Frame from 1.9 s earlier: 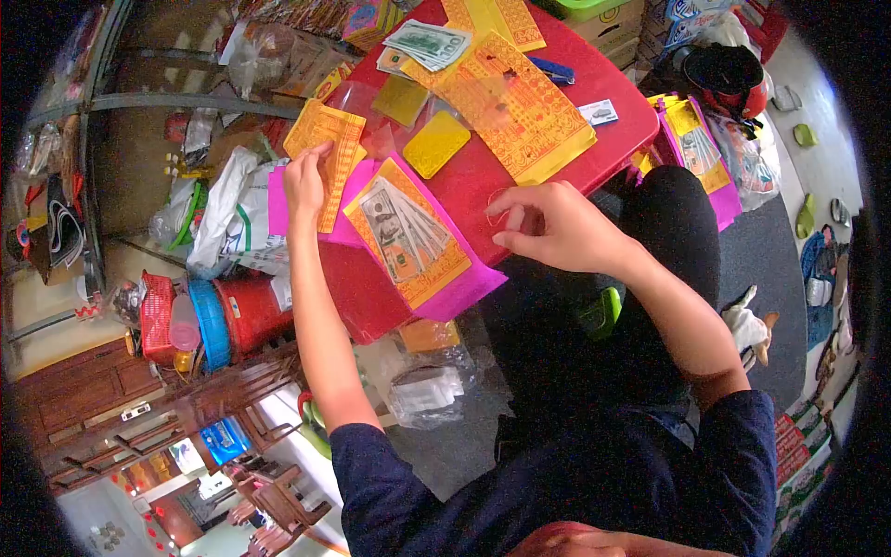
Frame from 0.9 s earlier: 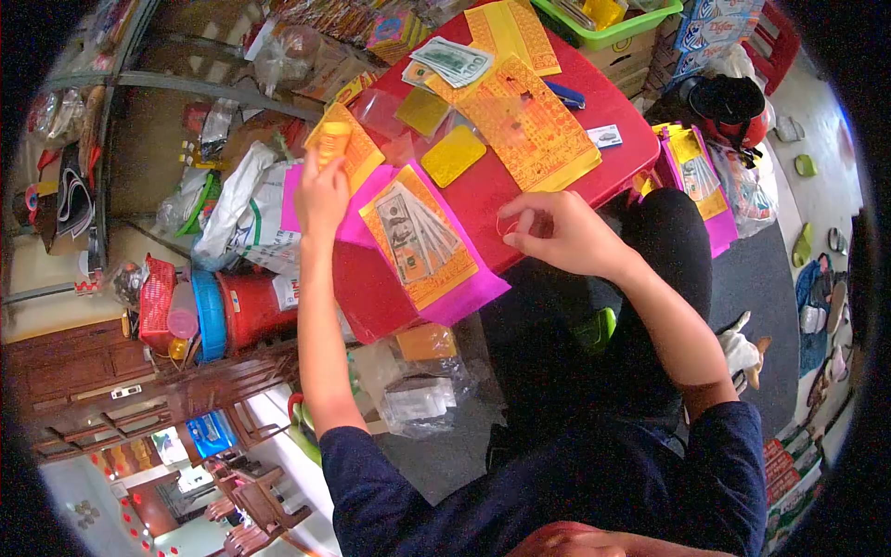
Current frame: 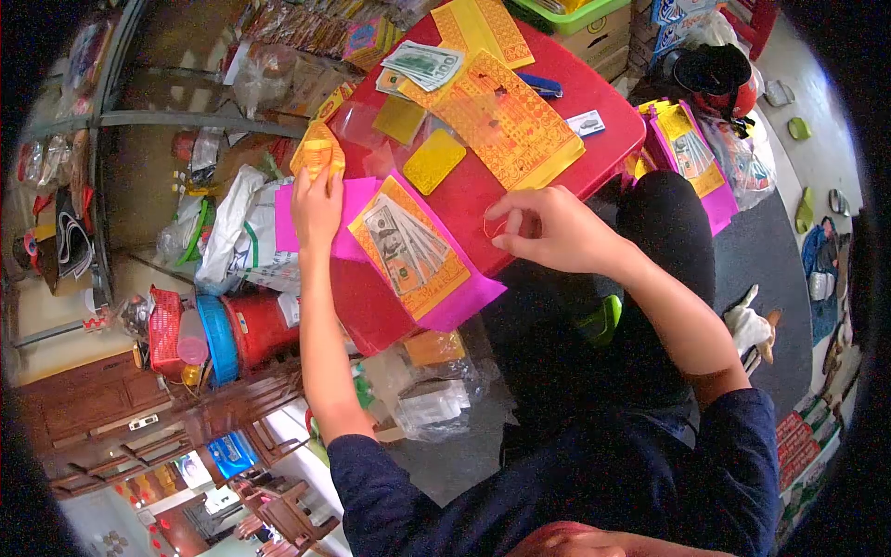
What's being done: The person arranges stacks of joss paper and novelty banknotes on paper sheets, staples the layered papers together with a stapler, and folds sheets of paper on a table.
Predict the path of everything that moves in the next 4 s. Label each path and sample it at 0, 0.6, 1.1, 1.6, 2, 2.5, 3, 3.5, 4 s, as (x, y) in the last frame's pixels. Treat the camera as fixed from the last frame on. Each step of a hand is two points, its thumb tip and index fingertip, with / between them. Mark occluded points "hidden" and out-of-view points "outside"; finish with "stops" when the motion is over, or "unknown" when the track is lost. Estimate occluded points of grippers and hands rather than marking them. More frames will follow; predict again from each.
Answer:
stack of orange printed joss paper: (317, 162) (323, 206) (322, 185) (322, 197) (323, 198) (324, 198) (325, 198) (329, 187) (338, 185)
left hand: (337, 175)/(328, 166) (368, 177)/(339, 191) (345, 176)/(333, 190) (337, 177)/(329, 190) (338, 173)/(329, 191) (337, 175)/(330, 187) (338, 176)/(329, 186) (362, 181)/(341, 196) (350, 187)/(347, 183)

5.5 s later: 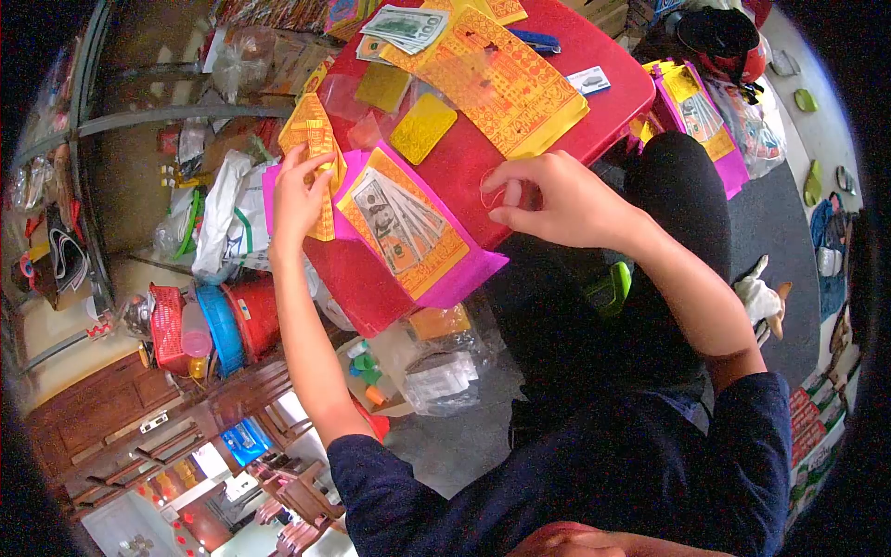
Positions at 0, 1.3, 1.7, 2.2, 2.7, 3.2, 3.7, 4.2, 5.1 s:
thin rubber band: (491, 188) (478, 201) stops
right hand: (503, 216)/(498, 195) (376, 173)/(366, 155) (383, 169)/(357, 143) (382, 170)/(348, 154) stops

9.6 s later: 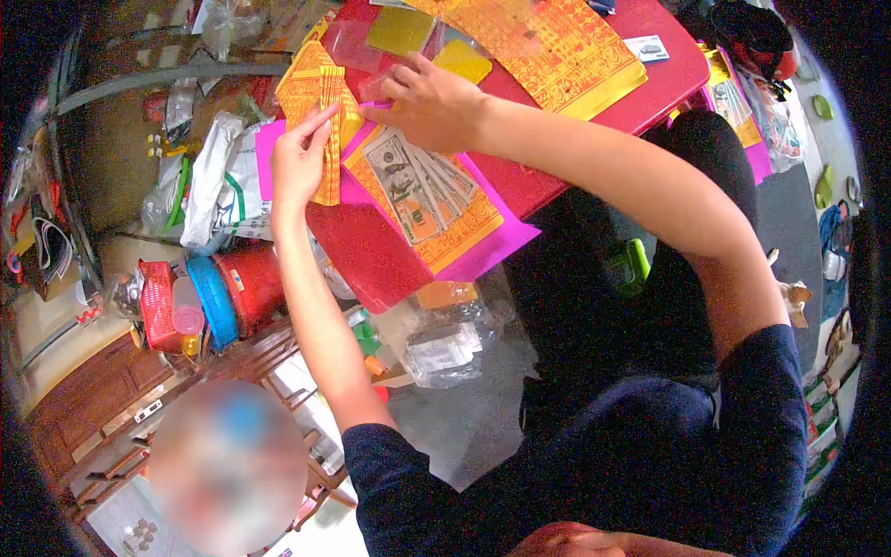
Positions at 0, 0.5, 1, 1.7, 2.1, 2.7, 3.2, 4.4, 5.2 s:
stack of orange printed joss paper: (329, 135) (310, 127) (314, 135) stops
pink sheet bundle with joss paper and banknotes: (432, 192) (432, 192) (432, 192) (445, 190) (449, 191) (464, 199) (478, 210) (439, 292) (514, 291)
left hand: (327, 123)/(333, 106) (355, 126)/(340, 100) (389, 289)/(383, 274) (435, 294)/(452, 273) (439, 281)/(462, 263) (475, 288)/(477, 271) (494, 293)/(495, 280) (445, 345)/(391, 319) (475, 322)/(471, 319)
right hand: (401, 121)/(366, 107) (374, 68)/(344, 31) (406, 50)/(398, 31) (381, 145)/(357, 125) (376, 151)/(359, 130) (378, 143)/(370, 120) (411, 170)/(377, 143) (418, 311)/(393, 300) (435, 172)/(439, 133)

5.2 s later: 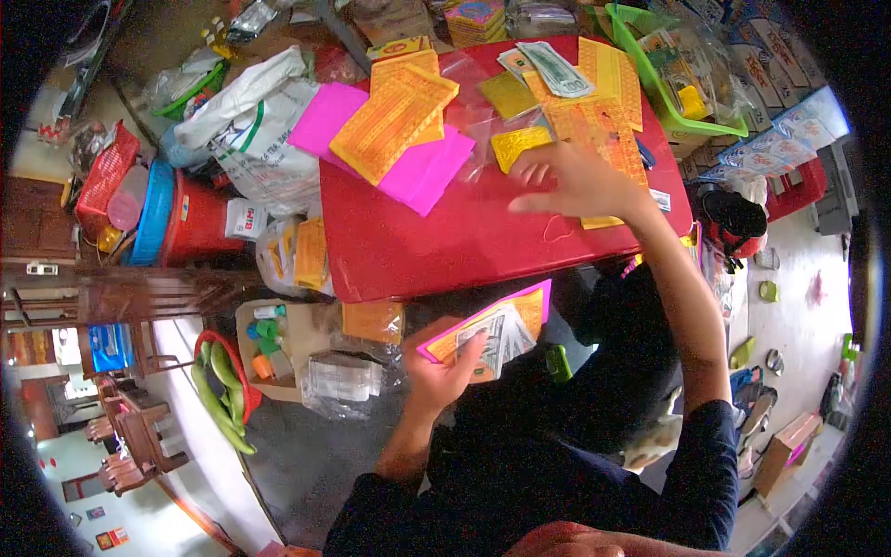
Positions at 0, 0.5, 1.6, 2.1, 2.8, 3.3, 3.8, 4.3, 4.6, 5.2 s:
pink sheet bundle with joss paper and banknotes: (494, 331) (518, 322) (562, 320) (548, 309) (511, 283) (524, 277) (528, 289) (525, 291) (525, 293) (537, 281)
gold foil card: (521, 148) (518, 147) (570, 170) (592, 172) (549, 179) (556, 202) (563, 239) (567, 249) (570, 261) (577, 250)
left hand: (481, 334)/(478, 332) (507, 326)/(500, 307) (551, 321)/(544, 299) (538, 309)/(517, 277) (492, 275)/(447, 230) (510, 275)/(492, 244) (517, 273)/(498, 249) (514, 277)/(495, 247) (510, 284)/(495, 251) (529, 275)/(518, 262)
right hand: (517, 208)/(523, 185) (525, 178)/(521, 146) (547, 197)/(550, 141) (568, 214)/(549, 178) (556, 257)/(541, 232) (556, 220)/(542, 191) (563, 251)/(551, 235) (567, 257)/(556, 239) (556, 249)/(543, 223) (562, 242)/(552, 225)

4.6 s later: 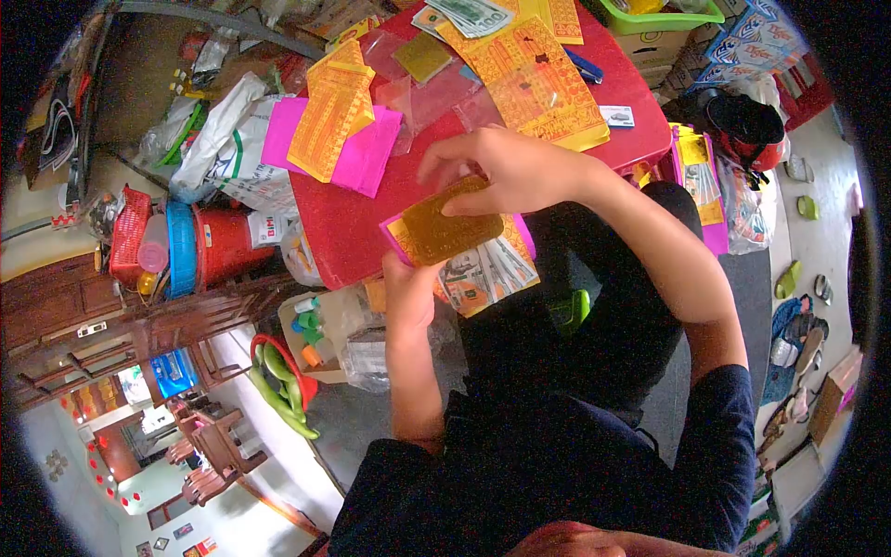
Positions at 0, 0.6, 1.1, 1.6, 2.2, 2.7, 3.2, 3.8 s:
pink sheet bundle with joss paper and banknotes: (469, 253) (469, 240) (483, 250) (488, 252) (477, 248) (478, 249) (478, 251) (460, 251)
gold foil card: (450, 223) (461, 207) (473, 194) (477, 199) (462, 192) (459, 195) (473, 213) (445, 219)
left hand: (448, 248)/(431, 218) (454, 237)/(446, 225) (454, 251)/(453, 252) (461, 251)/(462, 247) (447, 248)/(449, 249) (450, 249)/(450, 246) (450, 253)/(449, 252) (421, 238)/(424, 243)
right hand: (448, 210)/(436, 185) (459, 200)/(451, 183) (470, 199)/(457, 180) (470, 209)/(464, 183) (490, 225)/(439, 166) (479, 219)/(446, 169) (491, 220)/(488, 198) (484, 149)/(486, 148)

